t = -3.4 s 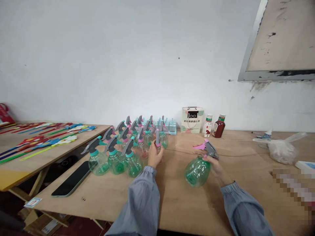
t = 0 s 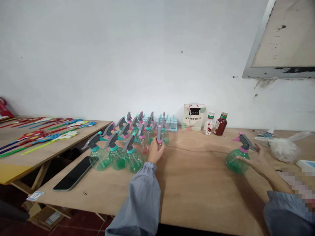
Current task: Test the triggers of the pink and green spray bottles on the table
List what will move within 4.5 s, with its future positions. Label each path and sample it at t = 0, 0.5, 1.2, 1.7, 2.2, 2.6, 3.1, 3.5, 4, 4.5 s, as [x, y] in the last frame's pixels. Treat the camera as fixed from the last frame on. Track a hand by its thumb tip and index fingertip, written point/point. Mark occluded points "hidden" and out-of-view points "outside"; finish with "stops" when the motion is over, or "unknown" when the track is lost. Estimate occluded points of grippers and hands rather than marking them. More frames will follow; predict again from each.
pink spray bottle: [159, 142] [159, 142] [175, 149] [196, 162] [202, 166] [202, 170] [201, 172] [199, 169] [197, 169] [195, 168]
green spray bottle with teal trigger: [165, 135] [165, 135] [165, 135] [165, 135] [166, 136] [168, 150] stops
left hand: [163, 143]/[160, 137] [163, 144]/[161, 138] [176, 154]/[174, 139] [171, 141]/[165, 134] [169, 142]/[164, 134] [172, 158]/[165, 144] stops

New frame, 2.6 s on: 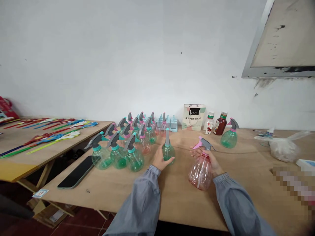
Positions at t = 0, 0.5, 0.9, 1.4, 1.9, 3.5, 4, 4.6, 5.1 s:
pink spray bottle: [201, 168] [200, 170] [198, 168] [195, 167] [193, 167] hidden hidden [242, 144] [242, 144]
green spray bottle with teal trigger: [168, 150] [169, 151] [169, 151] [169, 151] [170, 150] [170, 152] [170, 152] [173, 152] [196, 167]
left hand: [172, 157]/[165, 143] [173, 158]/[165, 143] [173, 159]/[166, 144] [173, 159]/[166, 144] [173, 159]/[166, 143] [174, 160]/[167, 144] [174, 160]/[167, 143] [177, 161]/[170, 145] [186, 157]/[181, 145]

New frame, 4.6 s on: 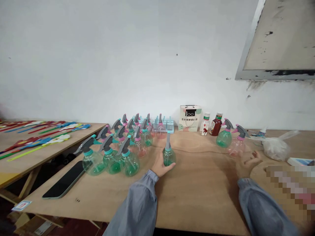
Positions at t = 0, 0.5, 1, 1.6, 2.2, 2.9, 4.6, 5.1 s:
green spray bottle with teal trigger: [169, 154] [192, 169] [193, 169] [193, 166] [192, 171] [197, 172] [248, 162] [252, 157]
pink spray bottle: [160, 128] [160, 128] [161, 126] [163, 150] [162, 153] stops
left hand: [173, 163]/[166, 147] [182, 159]/[177, 147] [167, 129]/[158, 121] [168, 157]/[161, 149] [168, 161]/[160, 151] stops
right hand: [236, 151]/[252, 149] [189, 156]/[191, 145] [189, 158]/[186, 146] [195, 145]/[187, 143] [195, 146]/[187, 149] [198, 146]/[191, 149] [254, 149]/[265, 149] [254, 146]/[262, 144]

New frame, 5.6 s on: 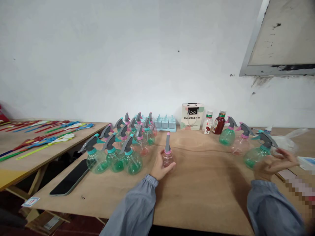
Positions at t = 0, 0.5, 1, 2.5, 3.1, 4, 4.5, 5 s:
pink spray bottle: [168, 155] [188, 165] [199, 165] hidden [194, 172] [252, 176] [289, 179] [290, 176]
green spray bottle with teal trigger: [131, 159] [131, 159] [138, 155] [160, 153] [161, 154] [162, 155] [162, 155] [173, 159]
left hand: [174, 163]/[166, 150] [169, 163]/[169, 152] [145, 148]/[135, 145] [164, 158]/[157, 147] [164, 158]/[157, 147] [165, 158]/[158, 147] [165, 158]/[158, 148] [173, 167]/[168, 149]
right hand: [268, 152]/[279, 149] [181, 158]/[180, 148] [198, 148]/[198, 147] unknown

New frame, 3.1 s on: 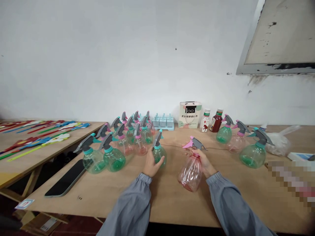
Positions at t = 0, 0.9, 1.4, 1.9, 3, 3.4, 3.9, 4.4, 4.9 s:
pink spray bottle: [191, 169] [247, 172] [281, 174] [281, 170] stops
green spray bottle with teal trigger: [158, 153] [159, 154] [159, 153] [171, 157] [190, 168] [188, 167] [188, 168] [188, 167] [192, 155]
pink spray bottle: [140, 144] [140, 144] [140, 144] [140, 144] [146, 143] [151, 145] stops
left hand: [162, 156]/[155, 146] [163, 157]/[155, 146] [163, 156]/[156, 146] [171, 166]/[166, 147] [151, 148]/[141, 141] [156, 151]/[147, 142] stops

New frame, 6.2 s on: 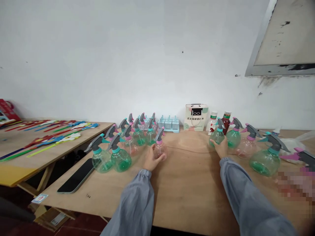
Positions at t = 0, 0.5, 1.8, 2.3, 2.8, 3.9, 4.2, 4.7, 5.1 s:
pink spray bottle: [159, 148] [162, 149] [193, 162] [198, 169] hidden [194, 169] [198, 165] [227, 154] [232, 151]
green spray bottle with teal trigger: [150, 135] [150, 135] [151, 133] [161, 146] [163, 149] stops
left hand: [163, 154]/[156, 144] [166, 156]/[160, 145] [156, 136]/[145, 131] [165, 150]/[155, 141] [167, 155]/[158, 144] stops
right hand: [211, 137]/[223, 135] [211, 139]/[225, 134] [192, 148]/[190, 141] [197, 146]/[191, 145] unknown

